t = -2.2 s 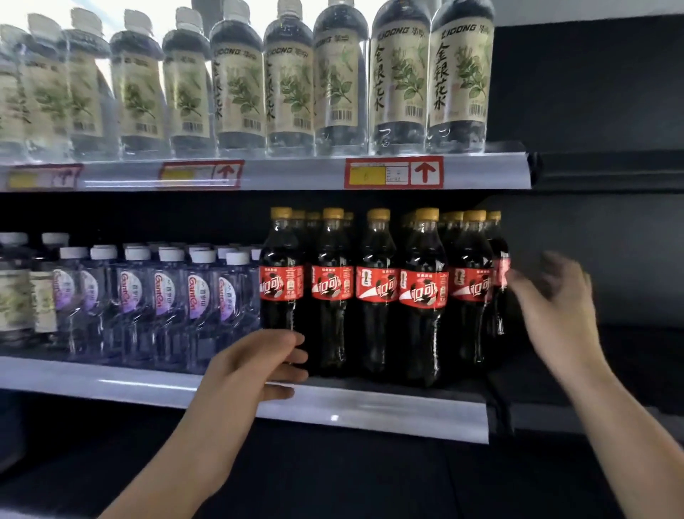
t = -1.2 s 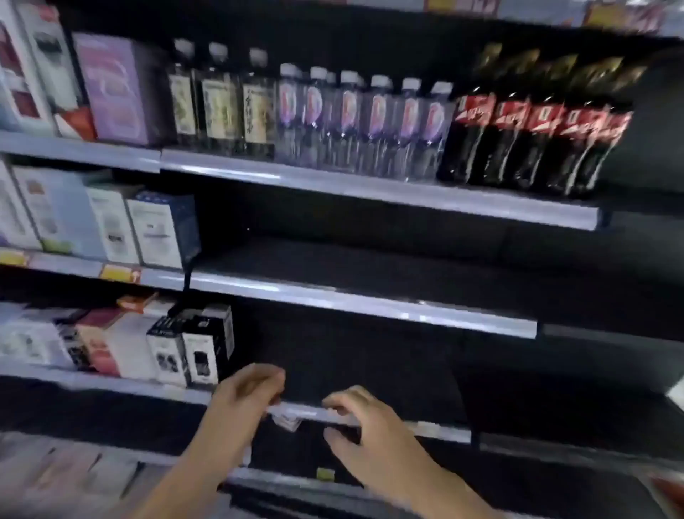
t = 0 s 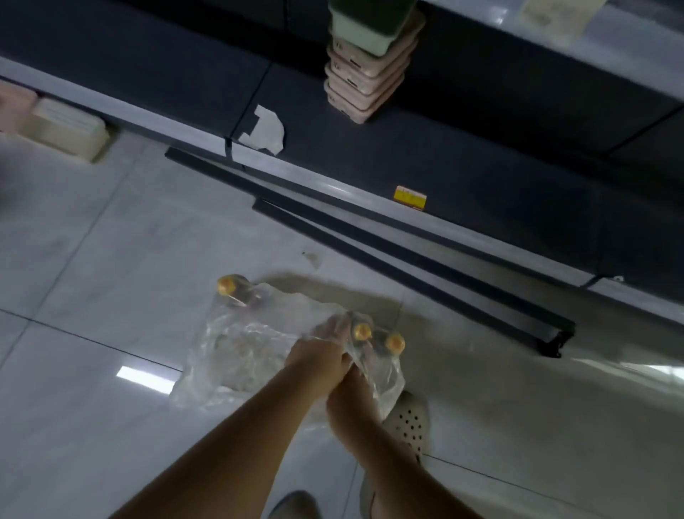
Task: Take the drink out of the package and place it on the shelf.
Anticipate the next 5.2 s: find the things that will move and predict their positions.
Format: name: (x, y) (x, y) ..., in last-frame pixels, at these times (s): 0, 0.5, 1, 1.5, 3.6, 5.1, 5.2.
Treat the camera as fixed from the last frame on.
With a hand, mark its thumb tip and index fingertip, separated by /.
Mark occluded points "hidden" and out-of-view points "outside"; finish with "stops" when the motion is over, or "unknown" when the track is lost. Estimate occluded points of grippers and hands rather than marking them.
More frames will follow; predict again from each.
cola bottle with yellow cap and red label: (359, 336) (353, 339) (323, 358) (315, 363) hidden hidden hidden
cola bottle with yellow cap and red label: (387, 346) (392, 336) (397, 326) (392, 334) (360, 392) hidden hidden
clear plastic wrap package: (280, 351) (290, 353) (315, 343) (305, 346) (293, 348) stops
left hand: (351, 352)/(345, 311) (347, 341)/(344, 337) (314, 368)/(319, 350) (313, 369)/(316, 356) unknown

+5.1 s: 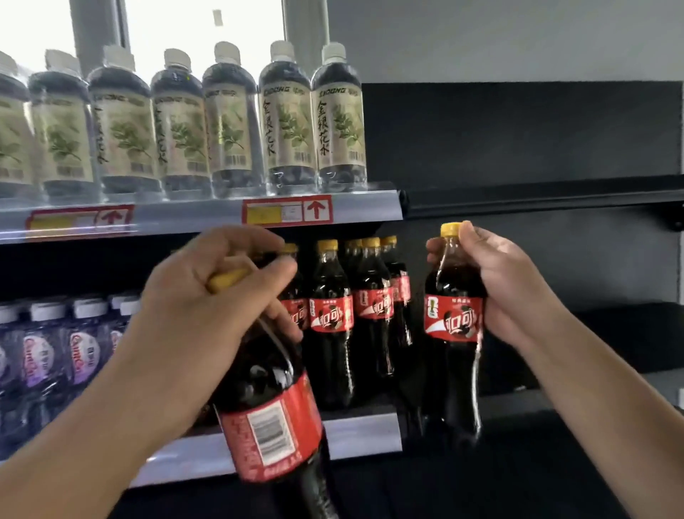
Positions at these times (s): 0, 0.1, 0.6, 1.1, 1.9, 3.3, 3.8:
cola bottle with yellow cap and red label: (273, 417) (293, 373) (325, 333) (355, 326) (407, 308) (383, 307) (383, 307)
cola bottle with yellow cap and red label: (453, 332) (452, 314) (419, 298) (421, 292) stops
left hand: (309, 276)/(296, 250) (324, 235)/(310, 218) (339, 203)/(339, 197) (374, 213)/(374, 208) (360, 202)/(368, 204) (218, 341)/(244, 336) outside
right hand: (458, 223)/(439, 238) (457, 218)/(437, 234) (420, 232)/(407, 238) (436, 235)/(437, 228) (391, 326)/(403, 288) (361, 379)/(382, 327) outside

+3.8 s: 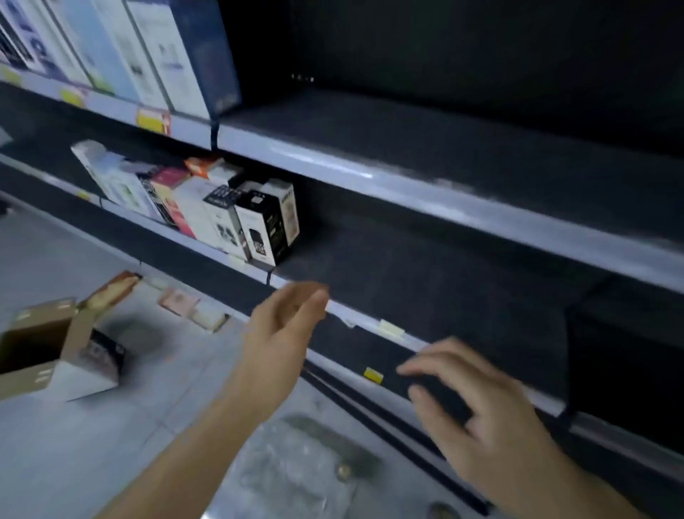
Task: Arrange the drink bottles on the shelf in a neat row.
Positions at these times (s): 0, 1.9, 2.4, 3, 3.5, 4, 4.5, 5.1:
cola bottle with yellow cap and red label: (343, 475) hidden (302, 464) (291, 428) hidden hidden hidden hidden
clear plastic wrap package: (291, 476) (276, 456) (285, 467) (285, 467) hidden hidden hidden hidden
right hand: (409, 386)/(394, 379) (327, 473)/(328, 470) (315, 485)/(324, 466) (268, 467)/(297, 391) unknown

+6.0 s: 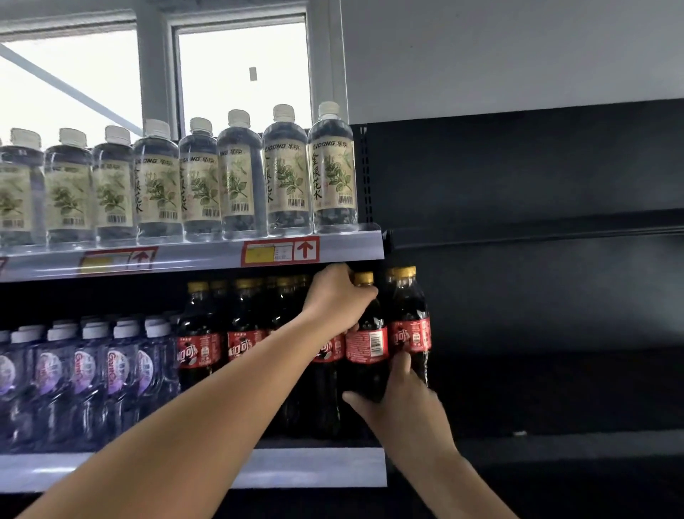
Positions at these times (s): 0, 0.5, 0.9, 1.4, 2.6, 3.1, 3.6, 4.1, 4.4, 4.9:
left hand: (372, 289)/(363, 289) (376, 295)/(365, 287) (378, 287)/(358, 284) (374, 287)/(363, 284) (335, 367)/(307, 320) (245, 354)/(214, 320) (213, 362)/(178, 327) (207, 389)/(191, 401) (215, 388)/(197, 392) (294, 457)/(306, 408)
right hand: (344, 389)/(386, 364) (364, 394)/(384, 390) (348, 393)/(387, 379) (350, 402)/(378, 402) (423, 322)/(396, 343) unknown

